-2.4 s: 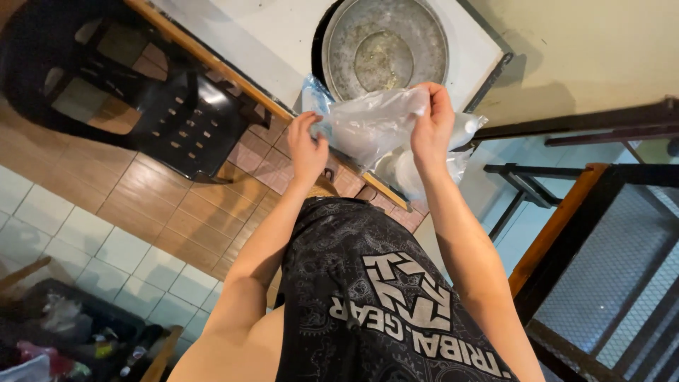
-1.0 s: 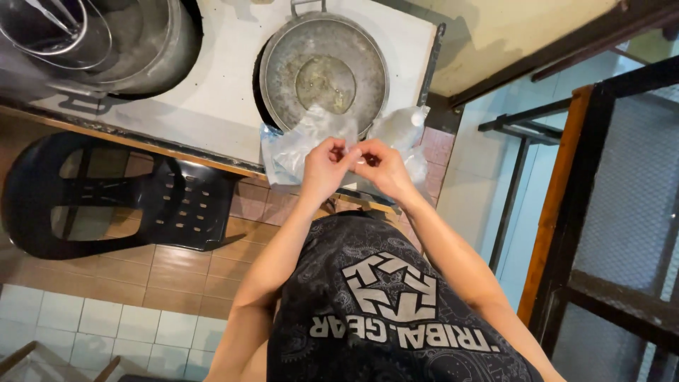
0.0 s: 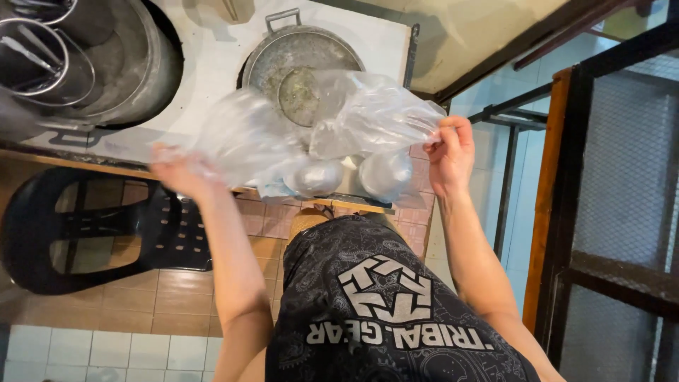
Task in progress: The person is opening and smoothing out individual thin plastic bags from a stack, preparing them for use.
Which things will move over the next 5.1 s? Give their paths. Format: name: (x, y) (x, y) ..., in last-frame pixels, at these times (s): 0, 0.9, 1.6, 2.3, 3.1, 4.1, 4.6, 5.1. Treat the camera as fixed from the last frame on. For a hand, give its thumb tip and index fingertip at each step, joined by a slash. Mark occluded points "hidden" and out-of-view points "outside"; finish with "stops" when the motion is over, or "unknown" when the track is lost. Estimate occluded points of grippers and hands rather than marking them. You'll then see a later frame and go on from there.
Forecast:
clear plastic bag: (373, 117) (393, 141) (363, 135) (379, 120) stops
clear plastic bag: (242, 138) (376, 179) (354, 183) (362, 169) (368, 192) (363, 175) (367, 188) (369, 170)
left hand: (161, 156)/(167, 155) (359, 133)/(367, 137) (358, 149)/(355, 150) (384, 143)/(366, 125) (360, 149)/(363, 129) (345, 145)/(336, 131) (366, 163)/(363, 165) (328, 152)/(350, 146)
right hand: (442, 125)/(446, 122) (435, 103)/(434, 108) (387, 133)/(384, 143) (375, 175)/(384, 136) (372, 159)/(376, 158) (385, 161)/(390, 157) (374, 165)/(372, 163) (403, 157)/(391, 142)

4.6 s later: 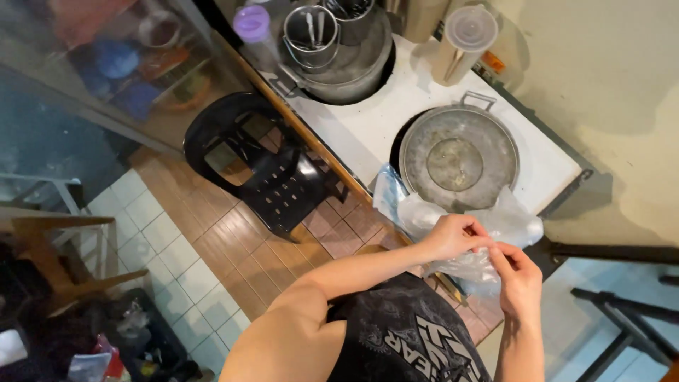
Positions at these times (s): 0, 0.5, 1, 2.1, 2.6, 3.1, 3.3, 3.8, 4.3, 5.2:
clear plastic bag: (472, 263) (484, 251) (503, 251) (479, 269) stops
clear plastic bag: hidden hidden hidden hidden hidden hidden hidden (417, 208) (443, 221) (460, 246)
left hand: (493, 242)/(486, 243) (464, 213)/(484, 221) (502, 207)/(514, 216) (468, 253)/(466, 246) (370, 223)/(366, 220) (376, 212)/(362, 199) (376, 210)/(361, 195) (367, 212)/(362, 187) (451, 207)/(433, 208) (452, 222)/(453, 217)
right hand: (493, 249)/(490, 247) (526, 262)/(524, 242) (580, 260)/(560, 241) (583, 240)/(578, 241) (376, 231)/(378, 233) (385, 218)/(386, 216) (383, 218)/(387, 218) (461, 180)/(460, 180) (462, 226)/(461, 226) (499, 244)/(498, 245)

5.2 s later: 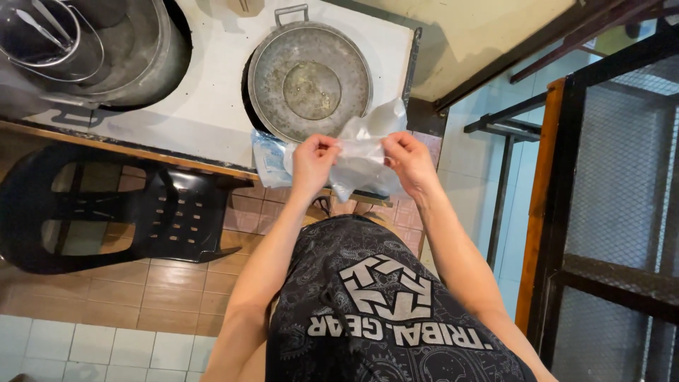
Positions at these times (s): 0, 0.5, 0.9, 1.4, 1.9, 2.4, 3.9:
clear plastic bag: (359, 164) (360, 142) (367, 156) (385, 140) (385, 121) (378, 132) (390, 110)
left hand: (339, 149)/(337, 144) (318, 124)/(323, 139) (304, 110)/(312, 124) (350, 136)/(357, 136) (352, 122)/(353, 134) (334, 121)/(334, 130) (370, 124)/(364, 127)
right hand: (386, 141)/(386, 142) (391, 142)/(385, 136) (410, 136)/(406, 147) (404, 155)/(406, 162) (392, 118)/(390, 119) (388, 132)/(385, 133) (415, 104)/(435, 100)

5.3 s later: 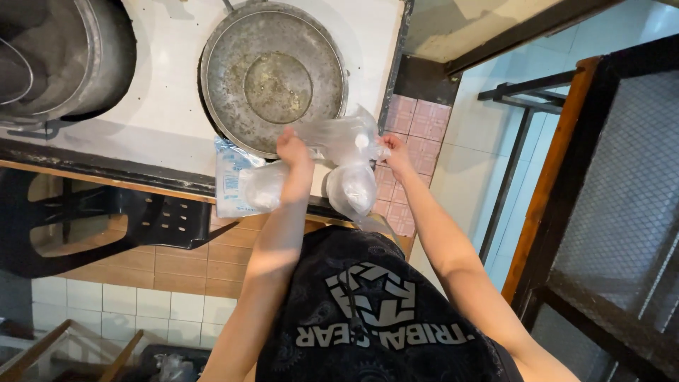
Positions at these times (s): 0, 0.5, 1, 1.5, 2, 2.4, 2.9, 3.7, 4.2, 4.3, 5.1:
clear plastic bag: (324, 138) (257, 132) (312, 166) (319, 230) (328, 184) (331, 187) (331, 192) (328, 191) (336, 195) (337, 199) (338, 237)
left hand: (289, 127)/(293, 130) (239, 136)/(230, 130) (293, 208)/(289, 170) (302, 215)/(313, 186) (337, 204)/(328, 202) (338, 201)/(331, 199) (333, 199)/(326, 202) (328, 196)/(326, 197) (323, 194)/(320, 195) (303, 182)/(302, 186) (316, 185)/(317, 198)
right hand: (375, 138)/(377, 141) (429, 126)/(431, 125) (330, 219)/(331, 204) (331, 224)/(335, 217) (333, 212)/(342, 205) (336, 209)/(334, 214) (334, 217)/(343, 212) (342, 206)/(342, 205) (366, 197)/(366, 198) (389, 191)/(388, 190) (367, 233)/(366, 232)

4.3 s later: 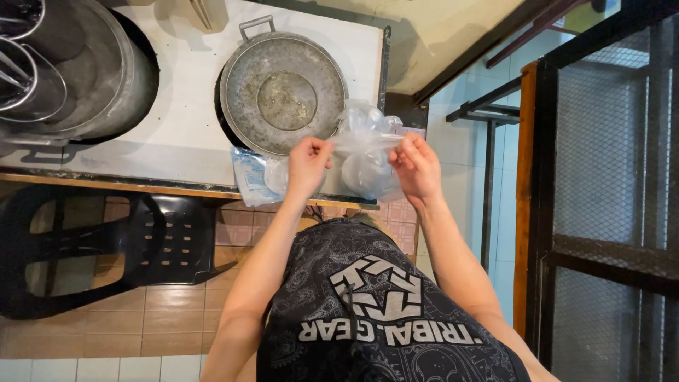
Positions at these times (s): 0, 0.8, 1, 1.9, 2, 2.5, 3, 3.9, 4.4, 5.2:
clear plastic bag: (364, 151) (375, 170) (377, 188) (361, 148) (364, 141) (368, 131) stops
clear plastic bag: hidden hidden hidden hidden hidden hidden hidden (320, 164) (342, 143) (368, 132)
left hand: (330, 144)/(329, 149) (348, 132)/(350, 144) (342, 145)/(344, 156) (335, 140)/(335, 146) (336, 142)/(336, 142) (313, 210)/(312, 208) (263, 209)/(233, 210) (319, 148)/(312, 158) (355, 161)/(335, 149) (226, 126)/(210, 129)
right hand: (405, 142)/(404, 143) (399, 163)/(396, 168) (431, 152)/(424, 175) (364, 137)/(364, 135) (379, 125)/(378, 123) (376, 169)/(367, 209) (266, 208)/(270, 204) (356, 123)/(343, 109) (345, 166)/(354, 163) (412, 138)/(416, 132)

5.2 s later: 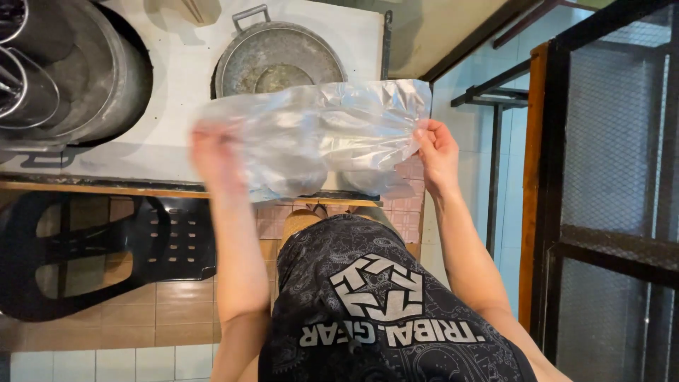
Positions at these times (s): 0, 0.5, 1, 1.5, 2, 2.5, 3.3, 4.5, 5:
clear plastic bag: (371, 125) (381, 161) (359, 181) (383, 153) (391, 163) (391, 162) (364, 120) stops
clear plastic bag: (265, 138) (263, 219) (290, 204) (282, 208) (303, 188) (340, 204) (346, 195) (333, 207) (335, 190)
left hand: (226, 125)/(210, 129) (350, 180)/(346, 172) (363, 155)/(359, 153) (342, 148)/(343, 142) (375, 165)/(372, 161) (366, 159)/(368, 162) (338, 126)/(330, 132) (347, 153)/(340, 153) (343, 169)/(332, 156)
right hand: (417, 131)/(421, 124) (392, 141)/(385, 143) (361, 168)/(363, 158) (415, 143)/(419, 135) (416, 151)/(414, 143) (431, 129)/(428, 138) (387, 107)/(382, 114) (357, 171)/(356, 157) (364, 174)/(362, 146)

